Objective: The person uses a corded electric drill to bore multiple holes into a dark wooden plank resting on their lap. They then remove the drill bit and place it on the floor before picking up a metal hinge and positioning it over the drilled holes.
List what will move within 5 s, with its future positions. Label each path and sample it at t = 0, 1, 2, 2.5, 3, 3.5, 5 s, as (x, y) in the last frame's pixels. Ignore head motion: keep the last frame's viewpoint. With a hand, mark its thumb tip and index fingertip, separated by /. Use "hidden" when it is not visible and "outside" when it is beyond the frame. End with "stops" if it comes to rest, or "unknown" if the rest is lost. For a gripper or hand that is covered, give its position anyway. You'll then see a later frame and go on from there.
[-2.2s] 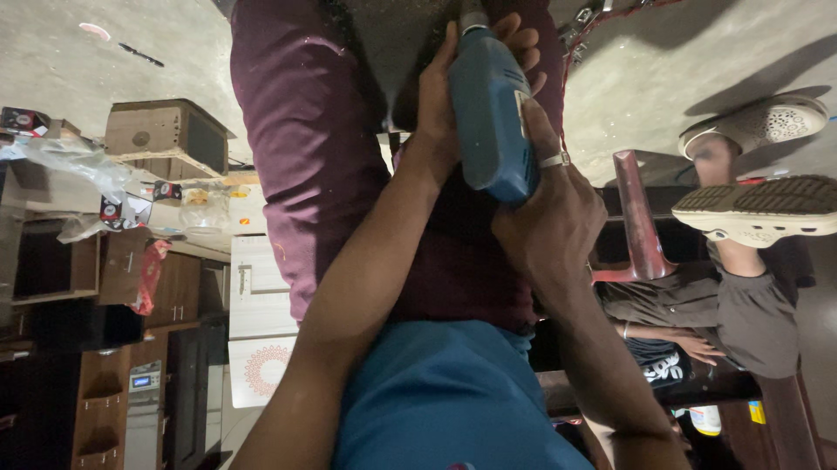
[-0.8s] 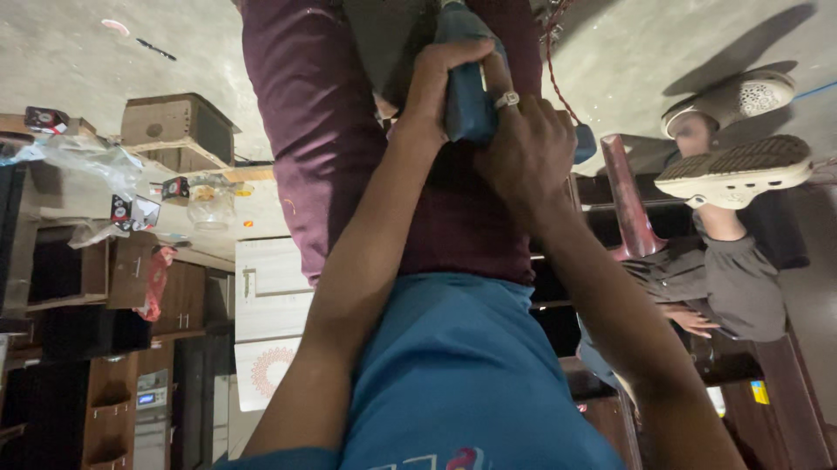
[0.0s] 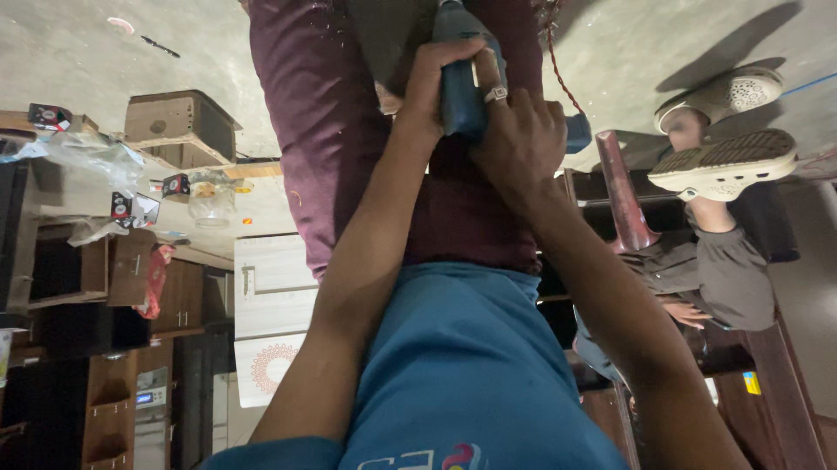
blue corded electric drill: (468, 78) (466, 72) (467, 76) (457, 71) (462, 66) (468, 58) (468, 55)
left hand: (472, 41)/(484, 53) (466, 33)/(486, 38) (465, 48)/(485, 49) (449, 44)/(474, 43) (452, 18)/(477, 20) (445, 21)/(480, 12) (460, 9)/(490, 7)
right hand: (483, 136)/(494, 93) (493, 108)/(485, 48) (501, 98)/(483, 46) (482, 116)/(478, 83) (489, 98)/(478, 47) (493, 80)/(489, 52) (506, 84)/(488, 21)

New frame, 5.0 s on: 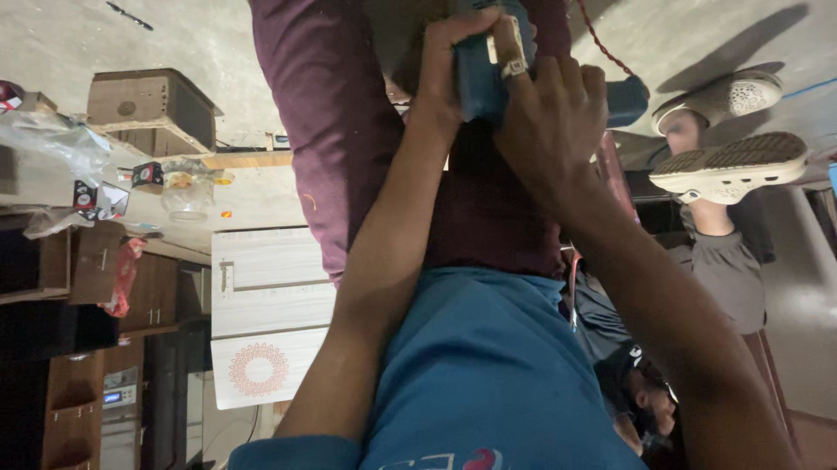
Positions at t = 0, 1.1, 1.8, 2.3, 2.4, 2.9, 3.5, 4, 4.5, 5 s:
blue corded electric drill: (489, 63) (439, 31) outside outside outside (445, 2) (444, 13) (447, 12) (462, 12) (452, 4)
left hand: (485, 16)/(513, 14) outside outside outside outside outside outside outside outside outside
right hand: (526, 95)/(515, 31) (479, 135)/(465, 5) (494, 86)/outside (480, 73)/outside (483, 78)/outside (453, 91)/outside (472, 97)/(494, 52) (485, 88)/(500, 28) (468, 98)/(507, 49) (481, 72)/(502, 10)

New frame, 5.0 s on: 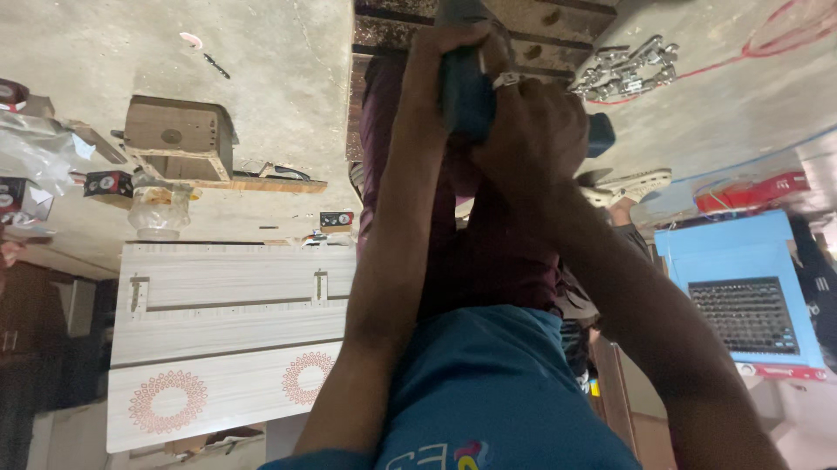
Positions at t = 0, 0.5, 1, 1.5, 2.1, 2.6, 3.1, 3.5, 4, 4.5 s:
blue corded electric drill: (471, 73) (465, 78) (476, 68) (474, 67) (465, 72) (469, 68) (468, 50) (474, 35) (477, 39) (476, 31)
left hand: (478, 52)/(478, 39) (460, 42)/(471, 48) (471, 36)/(479, 43) (470, 24)/(473, 27) (459, 35)/(476, 65) (450, 32)/(471, 49) (467, 9)/(474, 6) outside/(490, 13) outside/(492, 3) outside/(491, 15)
right hand: (476, 123)/(502, 85) (473, 126)/(498, 106) (478, 109)/(503, 85) (476, 118)/(503, 84) (488, 105)/(495, 86) (467, 107)/(494, 72) (475, 99)/(496, 38) (477, 115)/(506, 55) (481, 106)/(508, 18) (487, 93)/(511, 42)

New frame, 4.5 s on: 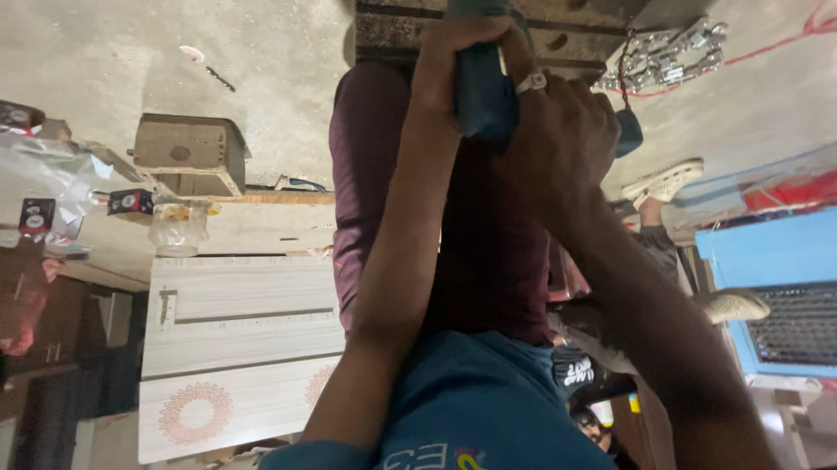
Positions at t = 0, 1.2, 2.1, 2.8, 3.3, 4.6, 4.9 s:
blue corded electric drill: (487, 73) (487, 67) (494, 111) (495, 112) (494, 116) (467, 114) (470, 108)
left hand: (493, 31)/(501, 59) (492, 21)/(503, 17) (445, 21)/(499, 28) (446, 23)/(497, 26) (473, 52)/(486, 61) (464, 76)/(476, 75) (462, 74)/(476, 75)
right hand: (499, 129)/(521, 82) (502, 118)/(523, 86) (524, 181)/(533, 98) (517, 185)/(534, 91) (502, 193)/(531, 93) (489, 159)/(489, 88) (484, 146)/(492, 82)

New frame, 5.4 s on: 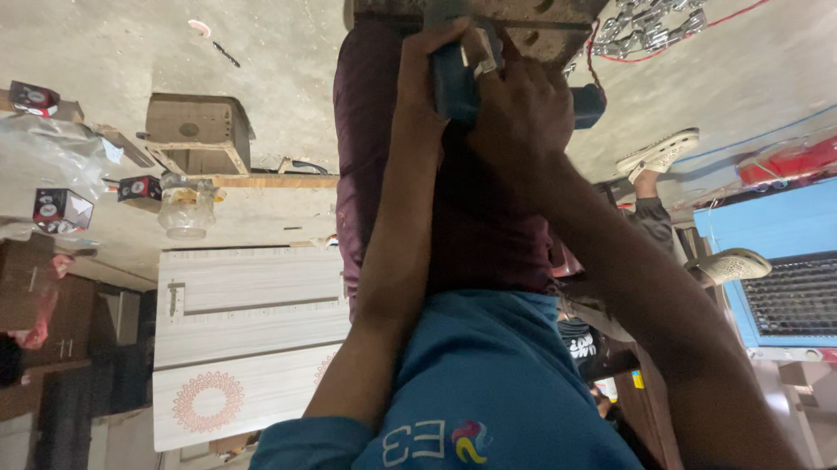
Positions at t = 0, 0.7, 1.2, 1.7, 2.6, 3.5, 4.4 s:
left hand: (453, 41)/(464, 25) (446, 27)/(469, 27) (442, 22)/(464, 16) (446, 20)/(464, 34) (432, 23)/(428, 3) (437, 15)/(451, 12) (450, 10)/(467, 4)
right hand: (478, 94)/(482, 31) (474, 89)/(482, 70) (482, 91)/(483, 69) (480, 91)/(469, 43) (480, 100)/(481, 59) (479, 90)/(463, 14) (478, 97)/(479, 4)

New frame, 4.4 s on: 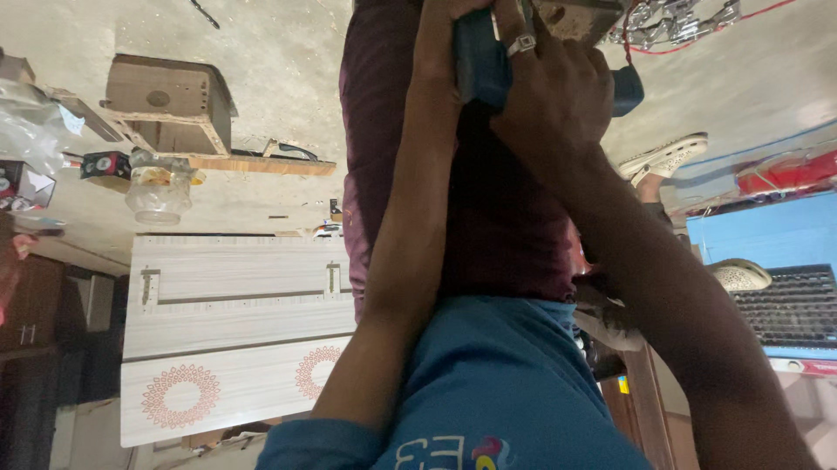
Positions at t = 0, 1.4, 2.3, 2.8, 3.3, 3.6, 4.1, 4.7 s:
blue corded electric drill: (492, 52) (505, 71) (505, 79) (498, 82) (492, 80) stops
left hand: (474, 5)/outside outside outside (510, 54)/(504, 65) (497, 45)/(512, 50) (496, 39)/(507, 48) (497, 37)/(517, 43) (490, 32)/(512, 40)
right hand: (500, 99)/(510, 2) (526, 151)/(549, 48) (514, 158)/(546, 57) (496, 140)/(535, 61) (491, 127)/(519, 89) (506, 128)/(515, 60) (498, 120)/(516, 69) (508, 115)/(517, 81)

